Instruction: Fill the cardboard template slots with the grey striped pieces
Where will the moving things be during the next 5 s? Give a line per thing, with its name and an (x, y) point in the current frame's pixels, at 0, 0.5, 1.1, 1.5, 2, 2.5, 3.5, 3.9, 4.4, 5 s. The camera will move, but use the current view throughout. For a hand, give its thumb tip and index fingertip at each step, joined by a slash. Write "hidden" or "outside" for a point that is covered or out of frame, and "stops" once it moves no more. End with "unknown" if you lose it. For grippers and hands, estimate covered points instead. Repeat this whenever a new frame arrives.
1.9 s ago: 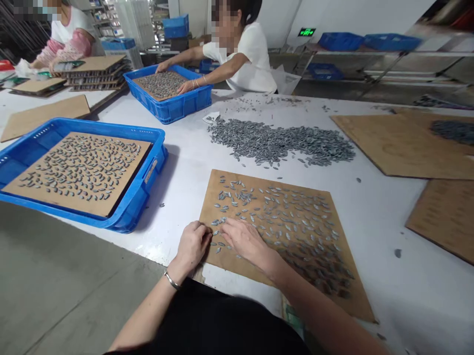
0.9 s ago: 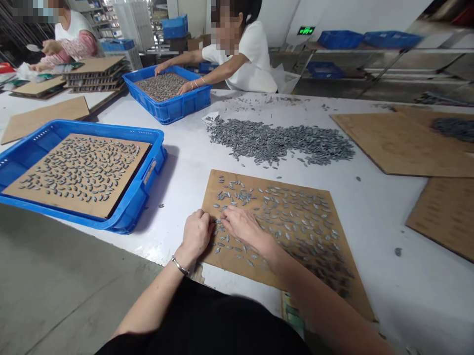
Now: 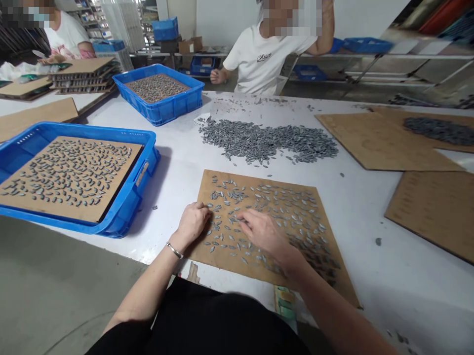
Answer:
left hand: (209, 214)/(209, 220) (197, 216)/(202, 217) (204, 218)/(205, 223) (196, 219)/(200, 222) (197, 222)/(200, 225) (198, 222)/(201, 225) (196, 222)/(199, 225) (193, 216)/(196, 218) (192, 206)/(192, 208) (192, 212)/(194, 213)
right hand: (242, 221)/(237, 222) (231, 217)/(227, 221) (222, 215)/(222, 218) (228, 222)/(229, 228) (219, 220)/(221, 224) (215, 220)/(217, 225) (222, 229)/(223, 234) (260, 219)/(258, 225) (249, 233)/(249, 240) (233, 219)/(233, 225)

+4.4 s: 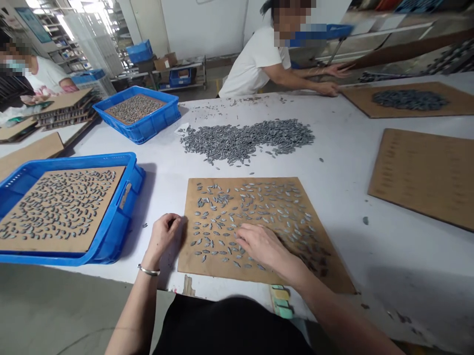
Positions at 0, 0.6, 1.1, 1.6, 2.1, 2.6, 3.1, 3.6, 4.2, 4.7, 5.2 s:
left hand: (179, 219)/(181, 222) (181, 225)/(184, 226) (181, 225)/(186, 227) (182, 225)/(185, 227) (207, 245)/(208, 250) (205, 243)/(207, 250) (182, 231)/(186, 233) (183, 230)/(187, 234) (205, 227)/(209, 230) (210, 226)/(211, 231) (190, 217)/(194, 219)
right hand: (239, 237)/(240, 244) (222, 225)/(224, 230) (223, 231)/(222, 236) (219, 238)/(222, 245) (217, 244)/(219, 246) (224, 242)/(224, 246) (223, 237)/(224, 245) (225, 231)/(225, 238) (224, 223)/(224, 229) (234, 220)/(232, 225) (235, 222)/(233, 227)

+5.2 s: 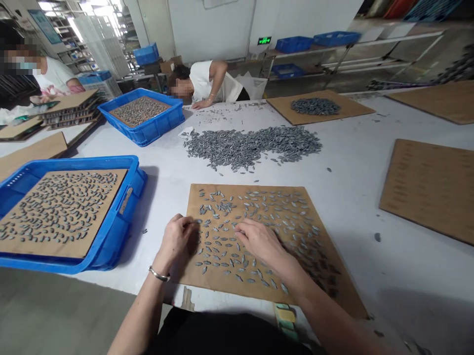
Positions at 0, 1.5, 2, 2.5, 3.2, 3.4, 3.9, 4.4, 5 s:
grey striped piece: hidden hidden hidden hidden hidden hidden (210, 224) (222, 218) (220, 222)
left hand: (192, 225)/(196, 227) (201, 228)/(204, 231) (203, 228)/(205, 233) (187, 219)/(191, 220) (200, 226)/(201, 229) (200, 228)/(201, 232) (199, 228)/(201, 230) (193, 216)/(196, 220) (199, 213)/(201, 215)
right hand: (238, 232)/(236, 236) (226, 224)/(227, 229) (218, 222)/(219, 227) (217, 225)/(216, 231) (212, 222)/(212, 225) (212, 222)/(212, 225) (212, 223)/(211, 226) (225, 219)/(223, 222) (222, 222)/(223, 226)

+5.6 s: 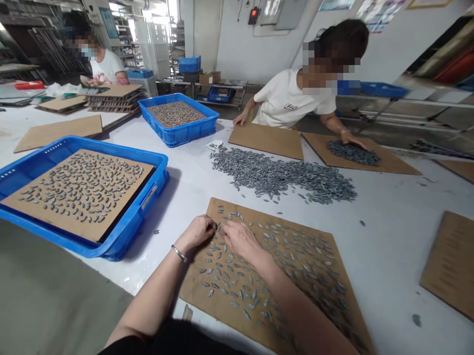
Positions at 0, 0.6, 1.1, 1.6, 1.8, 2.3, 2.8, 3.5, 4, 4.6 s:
left hand: (210, 231)/(216, 233) (211, 225)/(214, 229) (212, 235)/(214, 239) (213, 235)/(216, 239) (215, 236)/(215, 241) (210, 222)/(212, 225) (216, 222)/(216, 223) (212, 220)/(214, 223) (213, 220)/(215, 221) (211, 213)/(213, 218)
right hand: (228, 234)/(226, 238) (225, 234)/(223, 235) (227, 235)/(224, 237) (236, 232)/(232, 233) (240, 234)/(236, 236) (238, 237)/(237, 241) (234, 231)/(232, 234) (221, 225)/(222, 227) (230, 226)/(229, 230) (247, 236)/(243, 237)

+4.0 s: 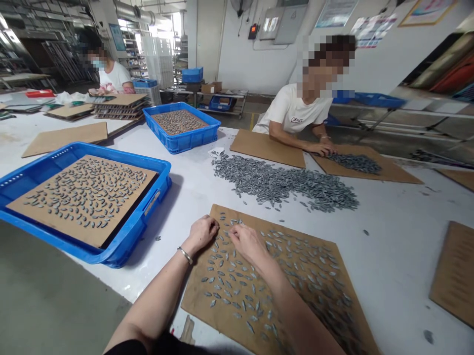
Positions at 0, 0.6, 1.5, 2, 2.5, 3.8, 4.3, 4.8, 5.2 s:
right hand: (232, 233)/(231, 237) (250, 244)/(245, 245) (242, 244)/(242, 250) (231, 245)/(231, 249) (240, 238)/(236, 239) (228, 230)/(228, 232) (230, 228)/(230, 230) (229, 225)/(229, 228) (227, 218)/(226, 220)

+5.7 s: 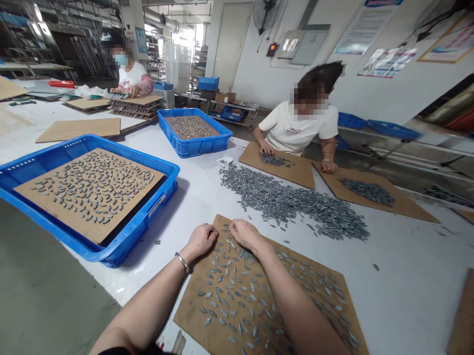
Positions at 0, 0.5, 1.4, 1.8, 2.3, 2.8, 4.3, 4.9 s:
left hand: (214, 233)/(217, 238) (214, 233)/(217, 237) (215, 229)/(216, 234) (215, 227)/(215, 231) (215, 226)/(214, 230) (216, 226)/(214, 228) (215, 228)/(215, 232) (214, 228)/(214, 233)
right hand: (232, 226)/(230, 229) (227, 222)/(225, 223) (255, 246)/(252, 247) (266, 255)/(262, 257) (265, 251)/(263, 256) (297, 268)/(292, 271) (256, 241)/(255, 244) (251, 237)/(250, 239)

